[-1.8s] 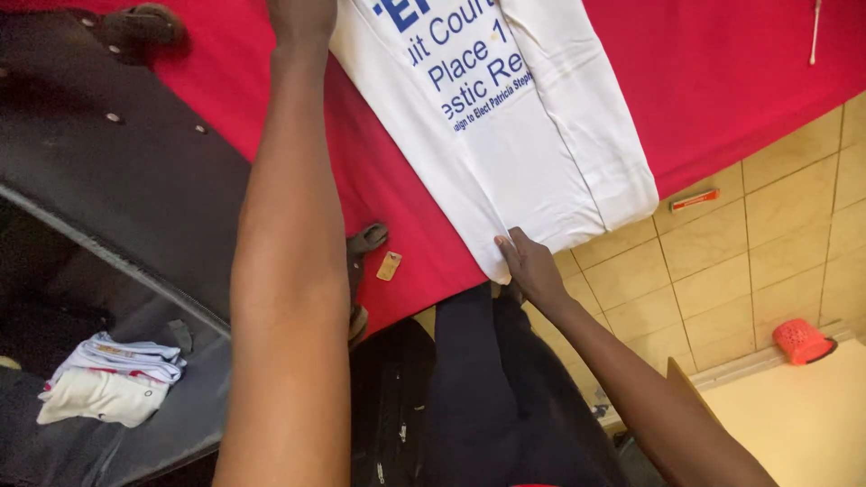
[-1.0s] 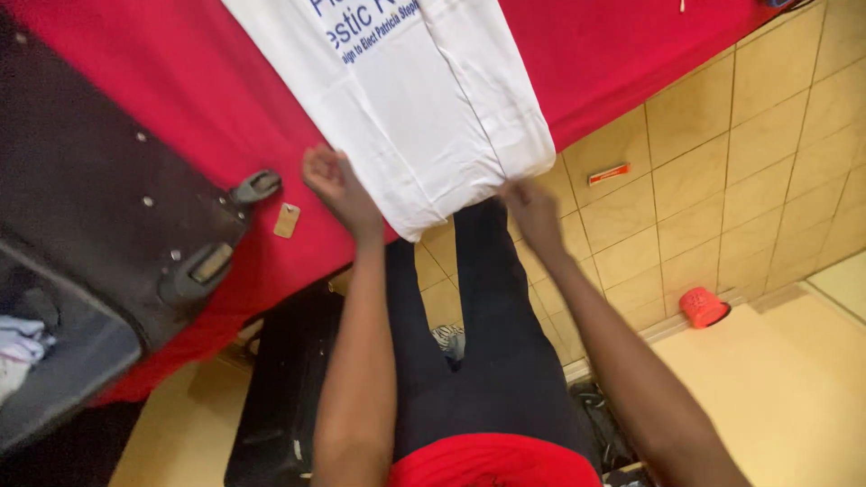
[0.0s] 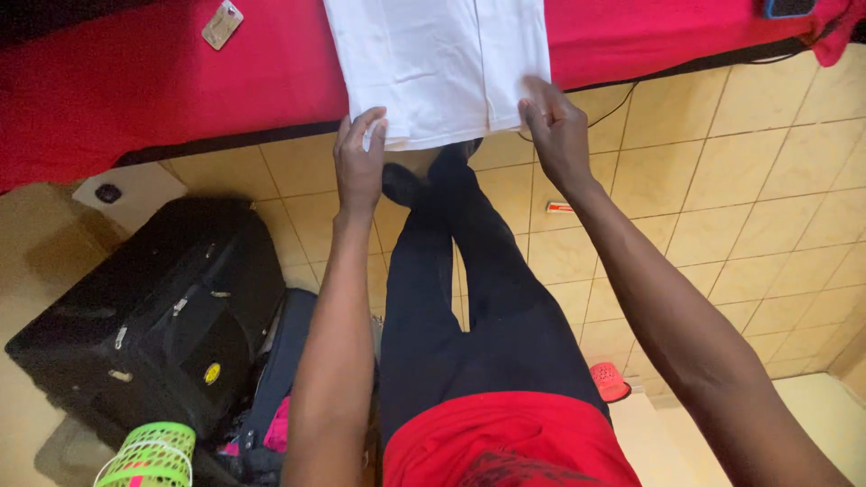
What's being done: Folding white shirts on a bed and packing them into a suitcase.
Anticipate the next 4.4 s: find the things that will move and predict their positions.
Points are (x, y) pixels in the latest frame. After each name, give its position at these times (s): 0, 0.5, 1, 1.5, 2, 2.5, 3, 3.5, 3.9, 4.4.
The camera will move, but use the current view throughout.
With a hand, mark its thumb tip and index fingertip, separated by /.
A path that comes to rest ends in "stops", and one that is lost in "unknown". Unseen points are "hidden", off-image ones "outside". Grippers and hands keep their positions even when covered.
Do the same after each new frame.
white T-shirt with blue lettering: (436, 54) (457, 37) (465, 7) (461, 16) (462, 66) (454, 34) outside outside outside outside
left hand: (378, 118)/(371, 101) (373, 132)/(383, 93) (373, 79)/(370, 55) (362, 95)/(370, 57) (383, 283)/(386, 259) (368, 257)/(371, 233) (322, 26)/(319, 23) outside outside outside
right hand: (519, 102)/(539, 68) (565, 105)/(556, 63) (597, 50)/(598, 33) (611, 46)/(604, 27) (549, 253)/(544, 236) (533, 225)/(519, 212) outside outside outside outside

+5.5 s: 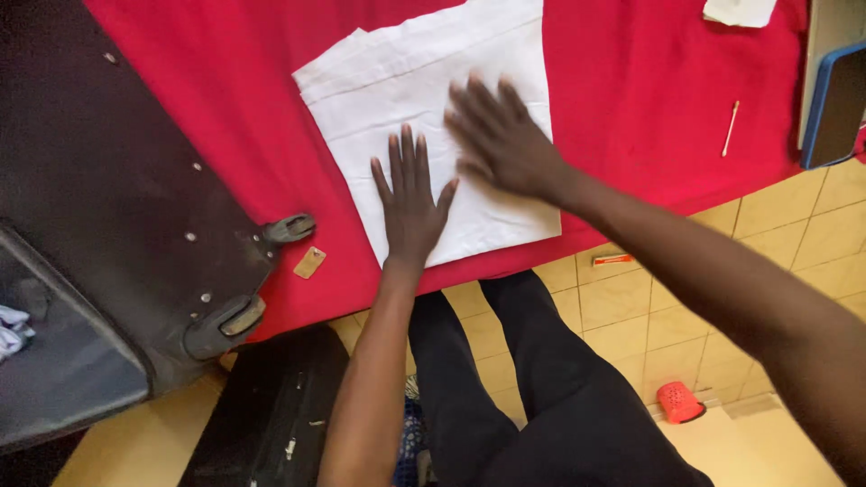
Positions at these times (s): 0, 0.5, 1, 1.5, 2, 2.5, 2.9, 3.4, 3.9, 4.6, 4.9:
white T-shirt with blue lettering: (433, 129) (433, 129) (433, 237) (483, 409) (466, 322) (469, 303) (462, 371) (462, 371) (437, 326) (448, 310) (448, 318)
left hand: (446, 174)/(405, 133) (412, 264)/(387, 220) (387, 296)/(398, 255) (423, 389)/(426, 363) (365, 252)/(355, 254) (363, 240)/(349, 237) (456, 239)/(427, 208) (433, 307)/(396, 272) (389, 287)/(389, 255) (374, 233)/(375, 222) (394, 239)/(386, 233)
right hand: (461, 147)/(455, 91) (500, 240)/(476, 198) (550, 252)/(521, 229) (582, 345)/(561, 322) (517, 206)/(527, 186) (527, 183)/(530, 167) (476, 245)/(458, 214) (509, 253)/(502, 218) (516, 243)/(504, 221) (538, 180)/(537, 181) (520, 212)/(523, 188)

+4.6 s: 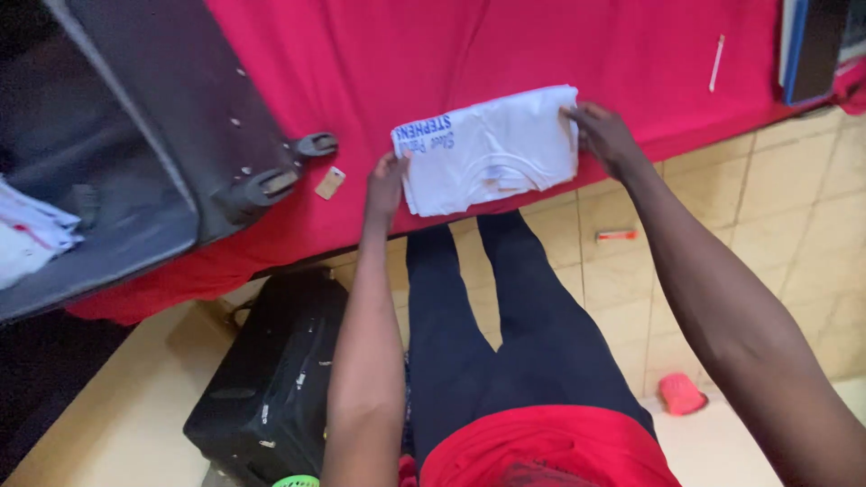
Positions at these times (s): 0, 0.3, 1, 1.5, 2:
white T-shirt with blue lettering: (487, 150) (487, 152) (481, 212) (336, 341) outside
left hand: (407, 156)/(407, 151) (424, 162)/(416, 160) (511, 201)/(474, 185) (462, 245)/(395, 213) (110, 223)/(162, 226)
right hand: (564, 111)/(562, 118) (544, 139)/(548, 124) (516, 194)/(519, 174) (488, 214)/(485, 183) (297, 258)/(295, 206)

